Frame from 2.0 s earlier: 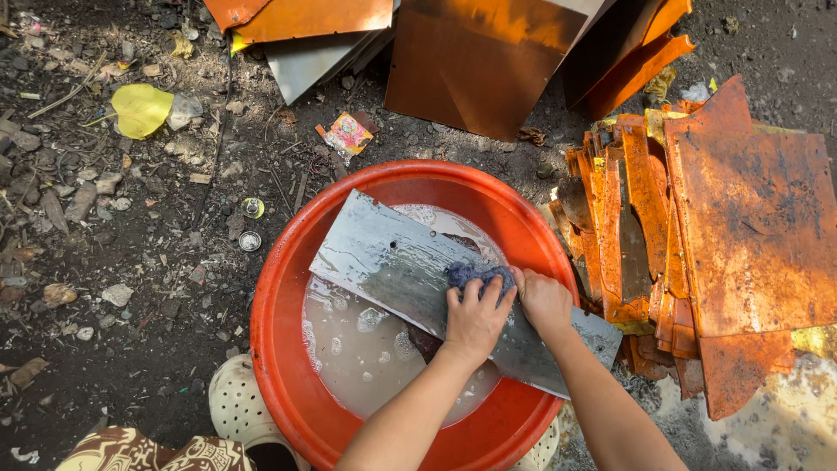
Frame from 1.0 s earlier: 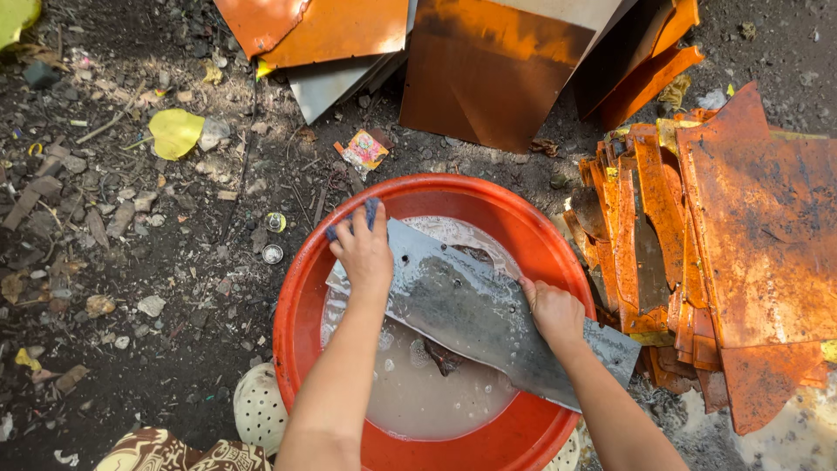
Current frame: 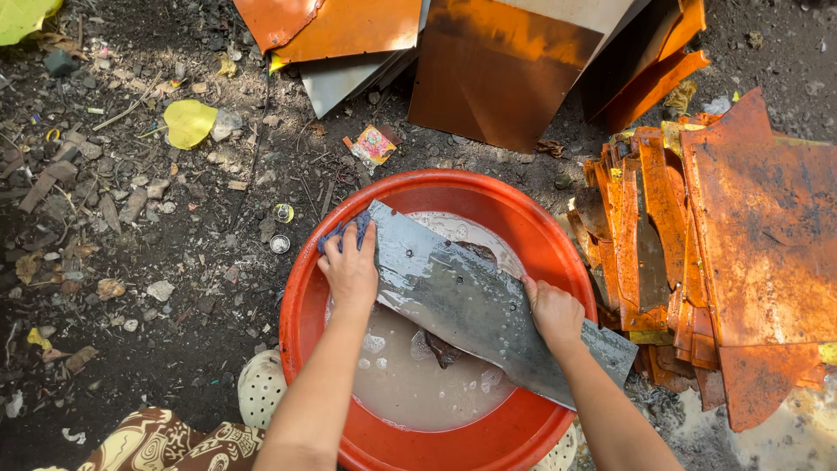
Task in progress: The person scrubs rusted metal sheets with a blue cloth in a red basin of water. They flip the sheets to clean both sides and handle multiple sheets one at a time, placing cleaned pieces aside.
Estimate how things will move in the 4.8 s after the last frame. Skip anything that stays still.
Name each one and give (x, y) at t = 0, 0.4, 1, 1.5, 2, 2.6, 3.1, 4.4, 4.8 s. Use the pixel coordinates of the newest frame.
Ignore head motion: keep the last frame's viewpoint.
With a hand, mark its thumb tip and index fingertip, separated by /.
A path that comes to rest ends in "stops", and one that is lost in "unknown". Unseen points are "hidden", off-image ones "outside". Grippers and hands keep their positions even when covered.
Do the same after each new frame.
long grey and orange metal sheet: (481, 301) (483, 300) (480, 302) (487, 318) (513, 331) (531, 332) (538, 322) (527, 308) (521, 302)
blue cloth: (345, 235) (448, 265) (454, 278) (457, 280) (448, 279) (390, 253) (403, 269) (408, 247) (398, 238)
left hand: (364, 253)/(372, 223) (459, 291)/(477, 268) (470, 297)/(485, 279) (479, 304)/(487, 290) (467, 303)/(476, 287) (408, 278)/(410, 254) (413, 290)/(413, 276) (422, 309)/(392, 269) (429, 309)/(392, 272)
right hand: (526, 281)/(540, 300) (527, 280)/(542, 298) (526, 280)/(540, 299) (532, 290)/(546, 307) (556, 303)/(568, 315) (486, 290)/(509, 280) (492, 282)/(521, 277) (407, 263)/(405, 249) (401, 269)/(399, 254)

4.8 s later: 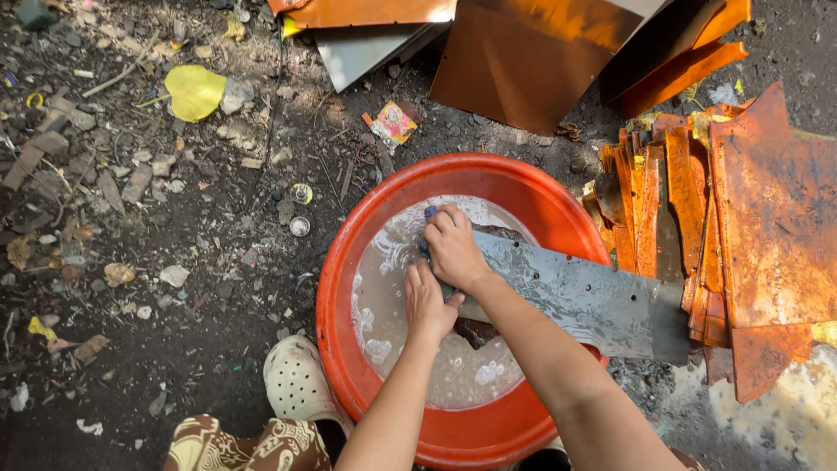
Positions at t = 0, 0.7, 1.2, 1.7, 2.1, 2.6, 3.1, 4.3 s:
blue cloth: (430, 229) (505, 252) (488, 287) (493, 275) (527, 358) (462, 384) (482, 310) (444, 261)
left hand: (461, 300)/(423, 263) (457, 299)/(418, 256) (453, 301)/(412, 262) (450, 300)/(409, 265) (451, 300)/(412, 266) (432, 308)/(424, 264) (433, 306)/(423, 266) (436, 297)/(417, 255)
right hand: (434, 261)/(432, 245) (504, 274)/(501, 263) (489, 305)/(486, 295) (488, 302)/(488, 295) (522, 391)/(514, 376) (461, 393)/(462, 390) (503, 328)/(500, 291) (453, 284)/(443, 259)

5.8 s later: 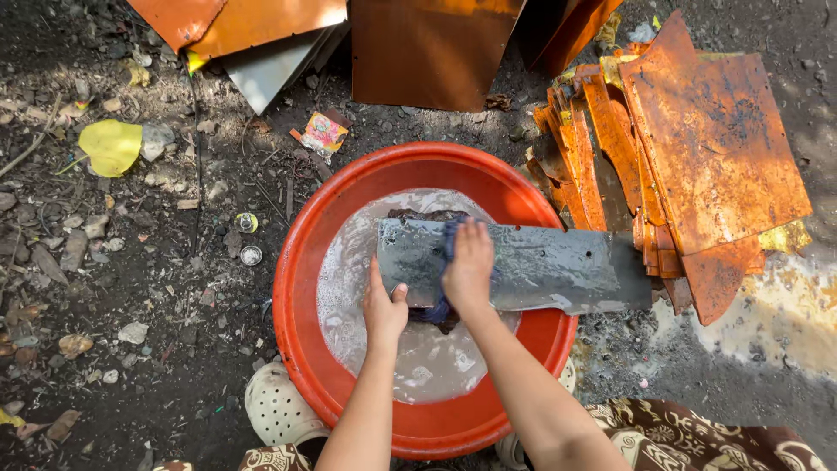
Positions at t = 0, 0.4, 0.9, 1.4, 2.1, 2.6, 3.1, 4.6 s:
blue cloth: (451, 262) (480, 273) (453, 275) (441, 248) (467, 339) (417, 337) (396, 257) (461, 263)
left hand: (402, 283)/(369, 251) (402, 283)/(371, 252) (400, 285)/(368, 256) (395, 286)/(364, 261) (393, 280)/(376, 251) (383, 290)/(373, 269) (384, 290)/(374, 266) (386, 285)/(369, 258)
right hand: (457, 258)/(463, 221) (497, 274)/(503, 235) (476, 274)/(468, 235) (444, 278)/(445, 238) (456, 358)/(461, 329) (426, 348)/(437, 335) (392, 300)/(390, 255) (483, 269)/(468, 241)

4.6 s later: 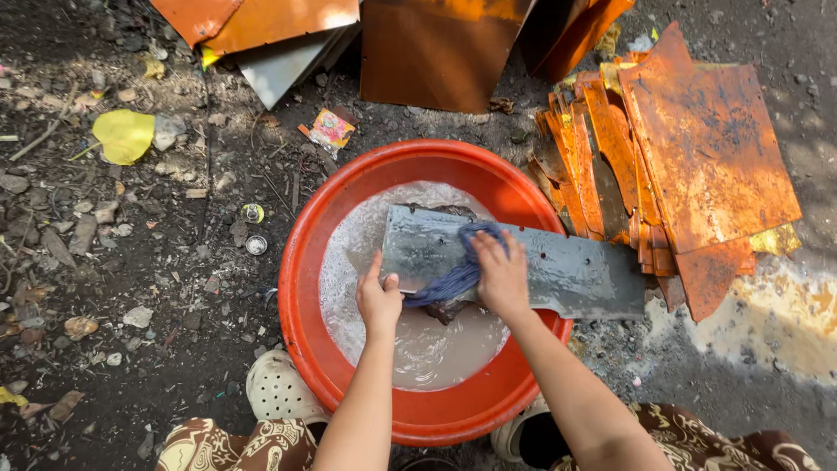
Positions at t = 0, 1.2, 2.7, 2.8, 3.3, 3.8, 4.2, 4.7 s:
long grey and orange metal sheet: (514, 267) (528, 273) (522, 274) (518, 277) (488, 265) (456, 262) (432, 245) (446, 236)
blue cloth: (468, 262) (419, 232) (428, 234) (462, 246) (407, 254) (564, 282) (577, 263) (556, 274)
left hand: (394, 282)/(378, 255) (399, 277)/(383, 250) (405, 276)/(387, 256) (404, 276)/(383, 259) (365, 267)/(351, 255) (328, 263)/(315, 255) (288, 248)/(281, 231) (296, 219)/(288, 203)
right hand: (490, 268)/(475, 240) (395, 247)/(390, 231) (424, 267)/(414, 244) (462, 276)/(455, 253) (408, 292)/(390, 264) (560, 290)/(564, 267) (579, 263)/(609, 236) (552, 284)/(551, 247)

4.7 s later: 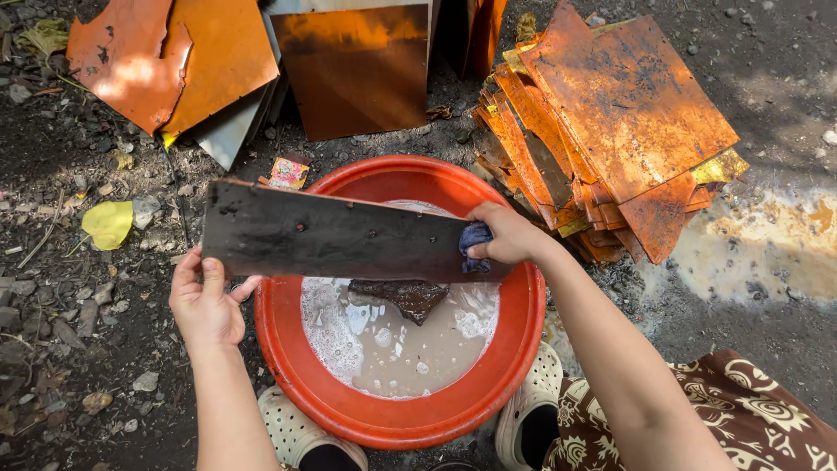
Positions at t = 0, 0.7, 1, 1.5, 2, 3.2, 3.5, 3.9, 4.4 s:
long grey and orange metal sheet: (356, 235) (393, 260) (405, 252) (392, 248) stops
blue cloth: (475, 245) (461, 297) (455, 318) (357, 308) (276, 279) (405, 239) (486, 204) (402, 224) (490, 194)
left hand: (210, 253)/(202, 242) (273, 308)/(262, 288) (307, 313)/(270, 281) (294, 309)/(271, 284) (302, 309)/(282, 287) (392, 287)/(367, 246) stops
right hand: (472, 255)/(465, 221) (464, 314)/(469, 294) (447, 351)/(441, 320) (383, 326)/(363, 303) (291, 303)/(266, 278) (400, 268)/(407, 254) (486, 216)/(491, 198) (398, 245)/(394, 226) (474, 204)/(480, 189)

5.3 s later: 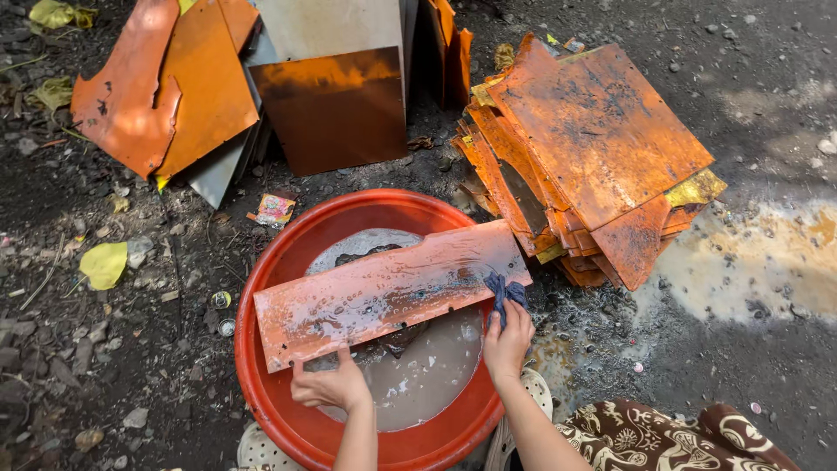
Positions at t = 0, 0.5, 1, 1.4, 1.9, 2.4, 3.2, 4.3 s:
long grey and orange metal sheet: (395, 292) (367, 272) (320, 76) outside (338, 18) (328, 40) stops
blue cloth: (505, 294) (439, 356) stops
square rusty orange metal sheet: (602, 133) (602, 133) (602, 133) (602, 133) (602, 133) (602, 133) (586, 130) (389, 256)
left hand: (343, 344)/(303, 362) (293, 315)/(290, 312) (261, 77)/(252, 68) outside (318, 36)/outside (507, 214)/(506, 204) (540, 210)/(521, 201) (343, 341)/(326, 320)
right hand: (495, 313)/(505, 300) (490, 301)/(485, 300) (440, 218)/(436, 207) (449, 302)/(438, 285) (486, 304)/(471, 286) (509, 289)/(501, 276) (644, 173)/(648, 178) (439, 329)/(443, 318)

